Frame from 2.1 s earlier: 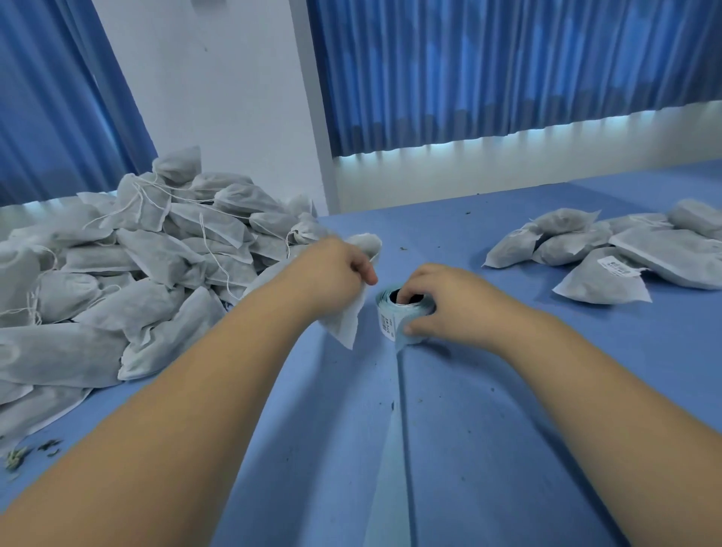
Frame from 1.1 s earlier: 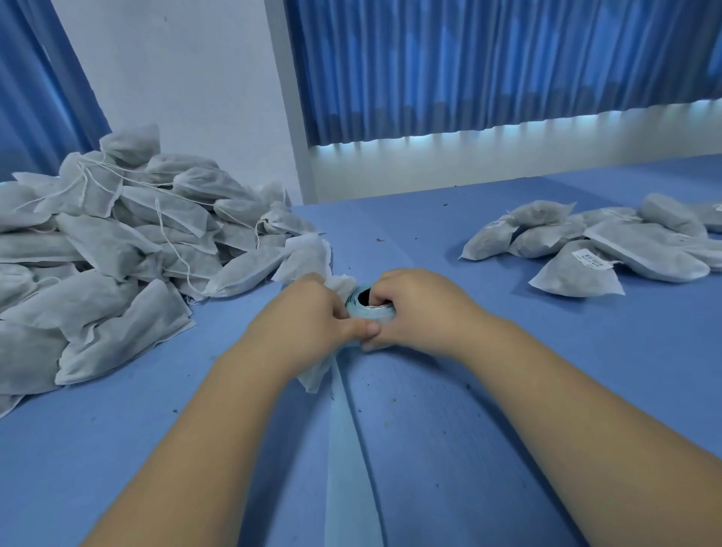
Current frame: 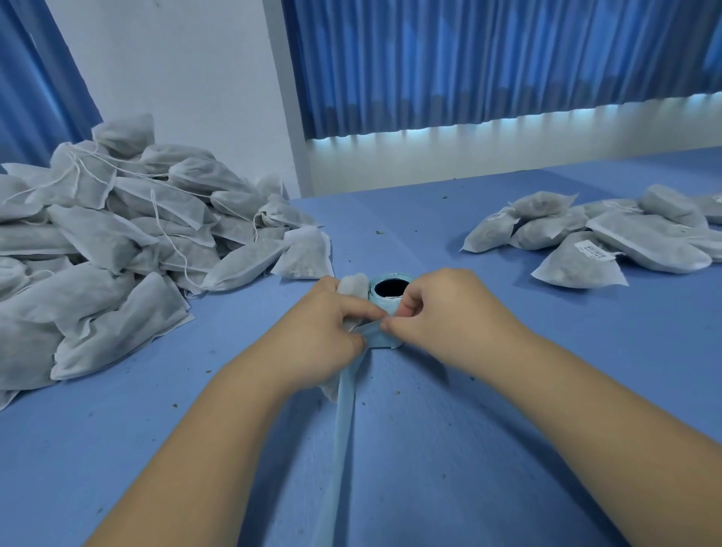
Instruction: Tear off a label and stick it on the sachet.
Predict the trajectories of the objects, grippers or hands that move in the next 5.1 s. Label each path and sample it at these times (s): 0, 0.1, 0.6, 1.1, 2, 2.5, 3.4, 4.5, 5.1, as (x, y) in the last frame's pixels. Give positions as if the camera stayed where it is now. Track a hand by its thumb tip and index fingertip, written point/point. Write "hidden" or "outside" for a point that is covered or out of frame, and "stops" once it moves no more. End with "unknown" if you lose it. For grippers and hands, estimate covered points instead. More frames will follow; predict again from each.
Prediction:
white drawstring sachet: (345, 321) (346, 320) (356, 326) (357, 326) (352, 330) (333, 321) (360, 343) (381, 299) (392, 302)
white barcode label: hidden hidden hidden hidden (444, 332) (400, 274) (365, 278) (383, 274) (389, 276)
left hand: (368, 333)/(403, 320) (368, 332)/(402, 321) (370, 339)/(400, 320) (374, 341)/(399, 320) (368, 344)/(395, 318) (341, 283)/(360, 264) (373, 307)/(412, 267) (385, 265)/(386, 269) (392, 272)/(391, 270)
right hand: (381, 321)/(403, 329) (383, 320)/(401, 328) (396, 319)/(407, 325) (403, 325)/(412, 326) (456, 321)/(459, 330) (417, 272)/(410, 276) (397, 272)/(374, 273) (371, 301)/(375, 279) (385, 249)/(369, 284)

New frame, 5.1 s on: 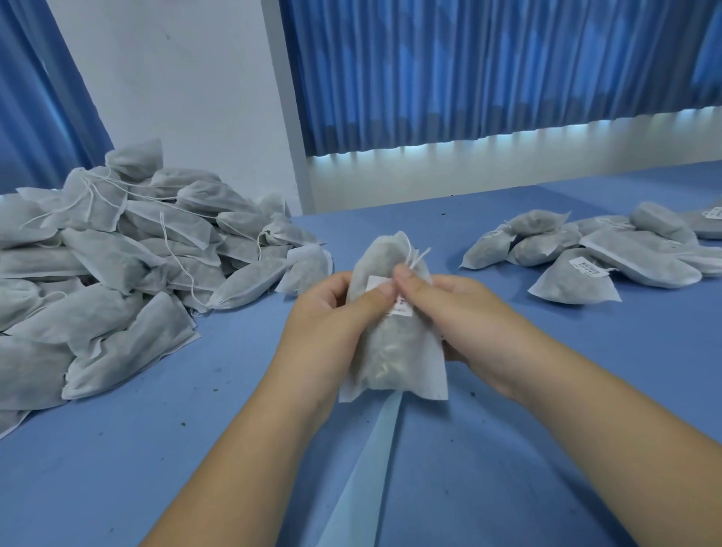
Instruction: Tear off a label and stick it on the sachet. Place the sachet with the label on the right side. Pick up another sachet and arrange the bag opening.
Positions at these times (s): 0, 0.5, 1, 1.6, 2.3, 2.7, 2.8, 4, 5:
white drawstring sachet: (394, 321) (481, 215) (546, 229) stops
white barcode label: (390, 297) (491, 187) (562, 217) stops
white drawstring sachet: (247, 284) (247, 284) (247, 284) (247, 280) (255, 269) (276, 294) (302, 318) (268, 374) (264, 387)
left hand: (393, 293)/(392, 290) (353, 270)/(367, 273) (301, 285)/(309, 283) (234, 304)/(214, 281) (225, 280)/(222, 271) (255, 216)/(269, 230) (291, 221)/(304, 243) (338, 263)/(335, 293) (340, 279)/(351, 304)
right hand: (386, 271)/(371, 304) (467, 211)/(467, 216) (427, 229)/(422, 229) (316, 272)/(312, 280) (316, 277)/(312, 285) (309, 251)/(293, 247) (311, 240)/(278, 197) (349, 242)/(353, 259) (345, 278)/(346, 288)

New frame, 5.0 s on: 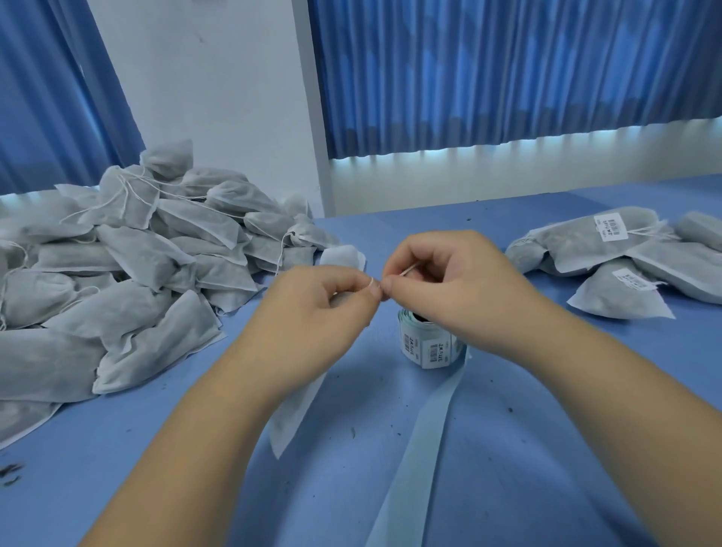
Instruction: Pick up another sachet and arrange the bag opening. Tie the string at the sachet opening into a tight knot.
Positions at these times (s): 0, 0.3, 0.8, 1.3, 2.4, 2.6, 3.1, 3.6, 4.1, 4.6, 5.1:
white drawstring sachet: (299, 395) (323, 398) (332, 395) (316, 404) (321, 393) (320, 385) (313, 405) (316, 401) (311, 395) (294, 389) (294, 387)
left hand: (376, 285)/(388, 310) (385, 303)/(387, 336) (365, 281)/(361, 309) (372, 303)/(380, 324) (376, 282)/(367, 306) (374, 280)/(370, 301) (369, 289)/(377, 316) (367, 284)/(369, 307) (376, 292)/(361, 311) (358, 294)/(344, 314) (357, 294)/(344, 322)
right hand: (382, 283)/(384, 294) (381, 277)/(376, 272) (372, 284)/(373, 298) (389, 302)/(385, 313) (379, 296)/(369, 301) (378, 298)/(374, 308) (374, 301)/(378, 317) (371, 296)/(369, 306) (387, 280)/(401, 292) (417, 275)/(422, 283) (418, 262)/(425, 275)

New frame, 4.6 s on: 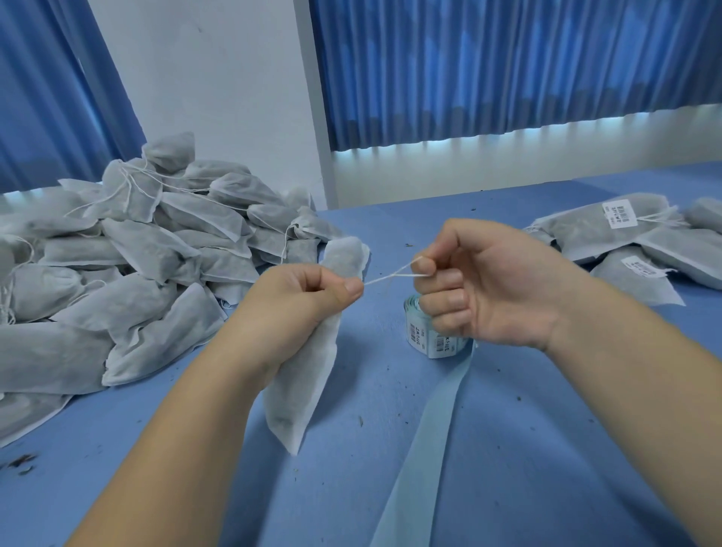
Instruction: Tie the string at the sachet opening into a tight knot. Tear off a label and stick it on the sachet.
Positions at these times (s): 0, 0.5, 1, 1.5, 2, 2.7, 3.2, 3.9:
roll of labels on blue backing: (434, 334) (434, 334) (434, 334) (434, 334) (434, 334) (427, 312) (446, 316) (438, 349)
white drawstring sachet: (302, 378) (302, 376) (338, 358) (349, 339) (353, 326) (348, 322) (340, 336) (351, 351)
left hand: (364, 283)/(350, 304) (363, 284)/(350, 312) (352, 293)/(340, 328) (355, 275)/(387, 298) (357, 307)/(364, 287) (353, 290)/(378, 291) (386, 292)/(381, 305) (403, 327)/(393, 344)
right hand: (424, 263)/(429, 271) (425, 249)/(432, 263) (392, 251)/(400, 260) (356, 318)/(339, 318) (463, 286)/(433, 288) (409, 354)/(422, 355) (361, 341)/(355, 357) (410, 309)/(402, 308)

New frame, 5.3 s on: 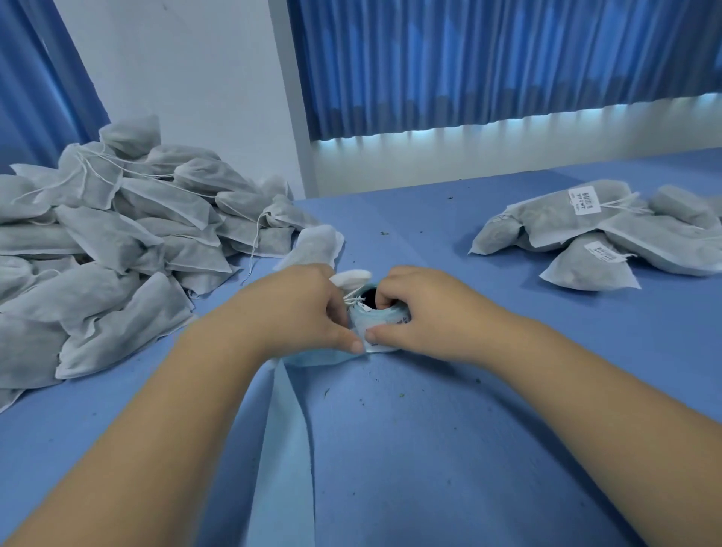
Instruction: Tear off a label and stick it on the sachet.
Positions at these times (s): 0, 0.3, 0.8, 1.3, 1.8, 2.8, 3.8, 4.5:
white drawstring sachet: (342, 295) (325, 324) (321, 338) (317, 340) (294, 326) (332, 356) (362, 311) (362, 308)
white barcode label: hidden (381, 340) (382, 342) (384, 345) (394, 308) (344, 292) (377, 284) (367, 274)
left hand: (365, 345)/(349, 335) (365, 335)/(358, 345) (368, 342)/(370, 339) (359, 337)/(363, 342) (321, 298)/(343, 302) (343, 332)/(399, 281) (373, 256)/(375, 273) (356, 253)/(368, 271)
right hand: (362, 335)/(387, 320) (371, 333)/(380, 301) (368, 339)/(377, 343) (396, 336)/(398, 347) (412, 311)/(417, 319) (374, 286)/(354, 289) (357, 286)/(383, 290) (362, 266)/(357, 300)

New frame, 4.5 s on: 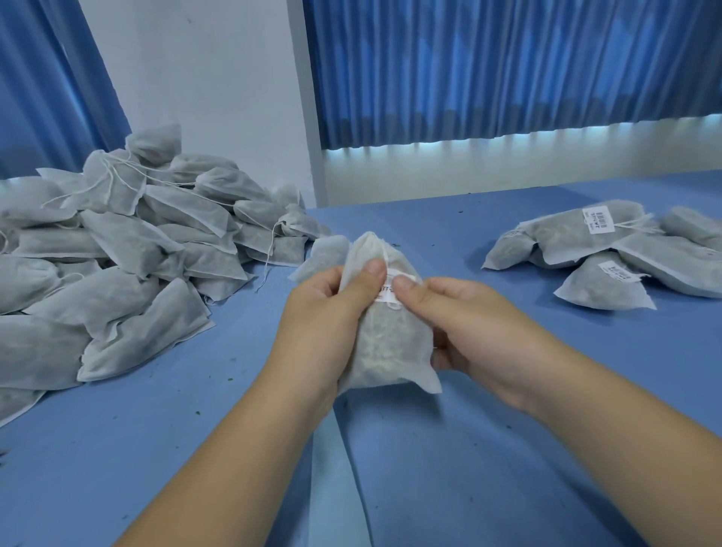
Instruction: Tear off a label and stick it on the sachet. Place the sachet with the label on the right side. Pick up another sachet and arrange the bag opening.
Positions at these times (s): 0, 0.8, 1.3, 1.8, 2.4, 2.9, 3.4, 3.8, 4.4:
white drawstring sachet: (386, 321) (555, 166) (557, 200) stops
white barcode label: (394, 289) (574, 151) (610, 190) stops
white drawstring sachet: (147, 333) (147, 333) (147, 333) (147, 333) (176, 317) (240, 273) (258, 306) (266, 319) (282, 346)
left hand: (380, 267)/(390, 284) (358, 265)/(367, 252) (301, 263)/(314, 252) (204, 286)/(213, 281) (174, 321)/(160, 316) (217, 260)/(228, 266) (226, 258)/(223, 240) (284, 244)/(310, 287) (268, 224)/(290, 221)
right hand: (388, 281)/(379, 312) (518, 177)/(523, 178) (445, 220)/(445, 221) (299, 271)/(302, 280) (301, 285)/(301, 296) (263, 283)/(274, 296) (293, 297)/(290, 311) (286, 288)/(276, 295) (288, 240)/(294, 251)

